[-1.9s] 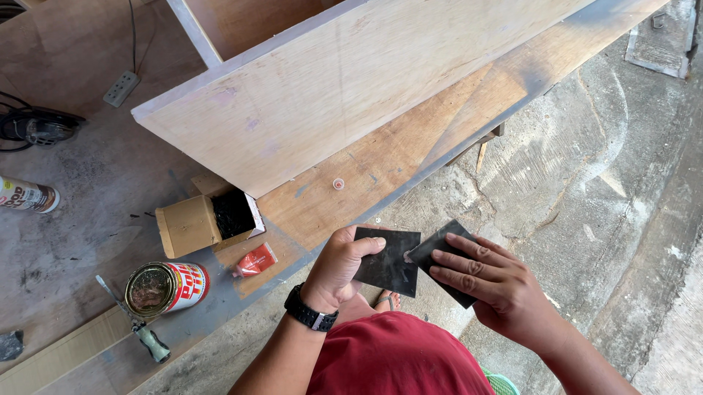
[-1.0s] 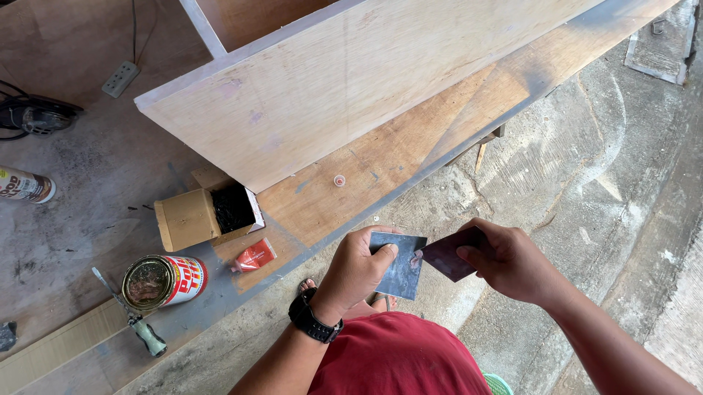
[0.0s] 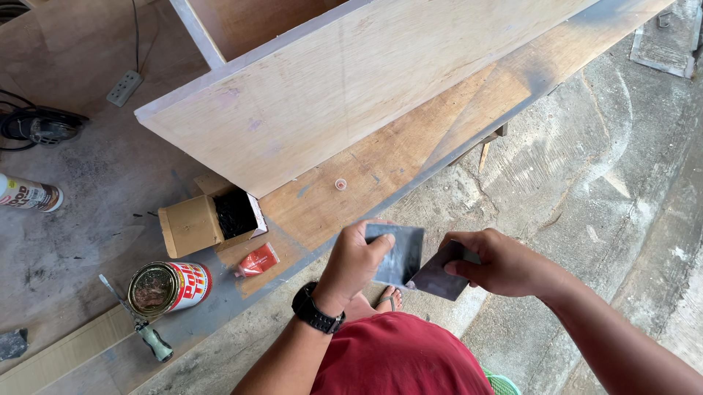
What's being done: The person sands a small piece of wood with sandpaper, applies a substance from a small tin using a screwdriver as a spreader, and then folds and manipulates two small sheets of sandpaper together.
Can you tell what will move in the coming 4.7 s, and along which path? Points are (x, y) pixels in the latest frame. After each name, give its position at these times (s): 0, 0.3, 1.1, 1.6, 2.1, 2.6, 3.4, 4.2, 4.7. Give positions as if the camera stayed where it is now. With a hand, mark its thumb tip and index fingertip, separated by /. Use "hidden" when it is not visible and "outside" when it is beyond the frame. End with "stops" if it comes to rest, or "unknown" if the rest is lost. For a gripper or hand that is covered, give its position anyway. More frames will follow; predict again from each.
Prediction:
dark square metal scraper: (394, 256) (385, 232) (413, 252) (400, 264) (402, 260) (397, 250) (396, 245) (393, 244) (401, 245)
dark square metal scraper: (447, 271) (472, 255) (456, 254) (483, 250) (473, 262) (452, 251) (466, 249) stops
left hand: (390, 238)/(398, 228) (375, 222)/(377, 206) (405, 236)/(408, 218) (398, 244)/(406, 231) (401, 240)/(403, 228) (395, 232)/(400, 219) (392, 230)/(396, 213) (390, 231)/(398, 216) (398, 229)/(405, 218)
right hand: (448, 267)/(439, 264) (465, 264)/(459, 240) (453, 260)/(444, 242) (490, 244)/(486, 226) (478, 257)/(471, 235) (476, 266)/(449, 251) (474, 272)/(446, 256) (477, 267)/(441, 256) (480, 266)/(444, 254)

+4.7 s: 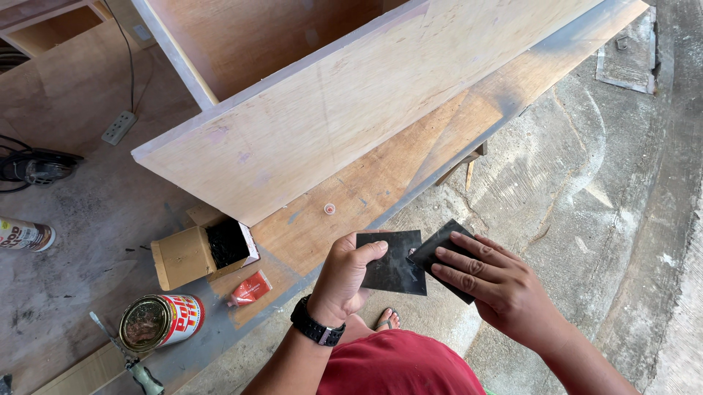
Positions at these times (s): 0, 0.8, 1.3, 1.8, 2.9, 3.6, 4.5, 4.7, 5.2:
dark square metal scraper: (391, 261) (389, 254) (396, 257) (433, 236) (557, 111) (596, 90) (600, 104) (596, 111) (585, 110)
dark square metal scraper: (454, 261) (455, 258) (464, 252) (504, 236) (612, 118) (672, 104) (647, 109) (645, 104) (642, 111)
left hand: (387, 246)/(393, 235) (384, 241)/(385, 228) (392, 242)/(394, 229) (430, 220)/(438, 211) (556, 97)/(561, 89) (594, 76)/(591, 70) (598, 89)/(600, 86) (594, 98)/(593, 91) (587, 92)/(584, 88)
right hand: (465, 277)/(431, 267) (466, 276)/(436, 266) (475, 270)/(444, 258) (513, 257)/(483, 244) (613, 135)/(600, 117) (686, 93)/(679, 90) (653, 105)/(646, 93) (649, 101)/(640, 84) (641, 105)/(634, 98)

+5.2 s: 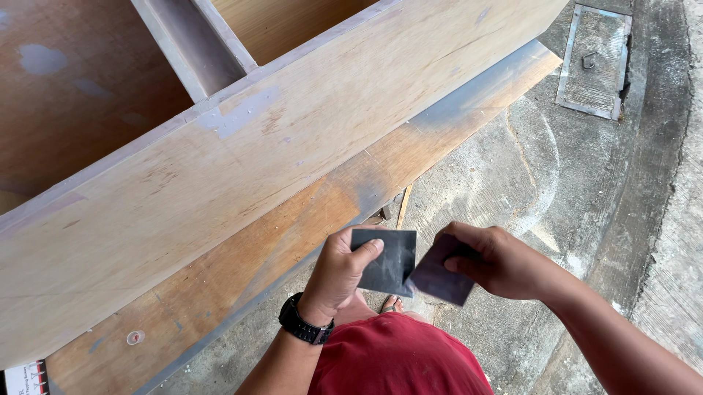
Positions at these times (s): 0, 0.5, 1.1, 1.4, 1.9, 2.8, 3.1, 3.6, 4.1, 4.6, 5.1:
dark square metal scraper: (383, 261) (389, 247) (387, 258) (379, 259) (383, 268) (375, 270) (367, 270) (366, 270) (368, 267) (372, 261) (375, 255)
dark square metal scraper: (447, 270) (442, 263) (449, 277) (474, 258) (461, 261) (439, 269) (429, 276) (432, 270) (437, 269) (438, 262) (440, 256)
left hand: (386, 238)/(390, 227) (382, 232)/(387, 214) (380, 240)/(383, 223) (372, 242)/(378, 228) (387, 246)/(391, 231) (372, 251)/(380, 237) (365, 251)/(370, 239) (363, 253)/(370, 240) (364, 251)/(371, 237) (369, 246)/(372, 226) (370, 240)/(374, 224)
right hand: (448, 261)/(440, 250) (449, 287)/(429, 268) (449, 265)/(441, 248) (482, 244)/(482, 240) (472, 257)/(467, 233) (442, 278)/(431, 262) (451, 286)/(409, 276) (457, 278)/(412, 273) (462, 277)/(415, 275) (459, 271)/(418, 267) (439, 283)/(422, 264)

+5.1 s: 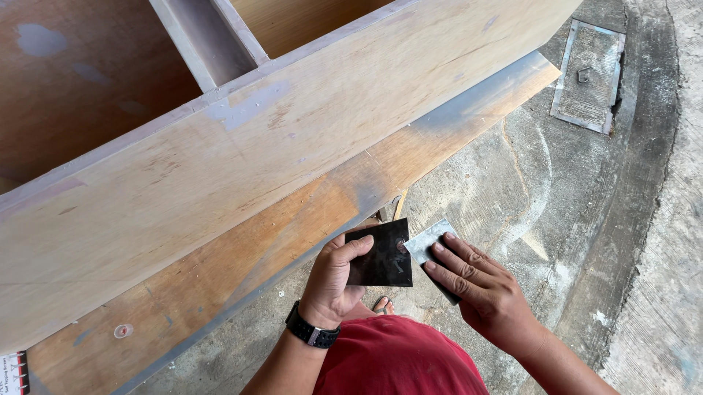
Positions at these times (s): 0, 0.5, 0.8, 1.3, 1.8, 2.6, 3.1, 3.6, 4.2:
dark square metal scraper: (378, 255) (395, 261) (382, 253) (380, 254) (380, 257) (387, 253) (389, 249) (398, 244) (409, 233)
dark square metal scraper: (444, 258) (461, 249) (455, 261) (460, 257) (450, 259) (449, 254) (450, 247) (461, 244) (488, 247)
left hand: (374, 240)/(379, 224) (393, 238)/(396, 221) (378, 230)/(380, 215) (381, 232)/(383, 220) (381, 229)/(384, 219) (385, 234)/(390, 226) (388, 231)/(390, 223) (394, 226)/(397, 218) (407, 215)/(412, 210)
right hand: (442, 285)/(426, 265) (468, 239)/(457, 225) (462, 250)/(455, 240) (472, 254)/(468, 236) (464, 258)/(457, 237) (456, 254)/(451, 248) (469, 254)/(436, 250) (483, 251)/(445, 247) (503, 245)/(488, 242)

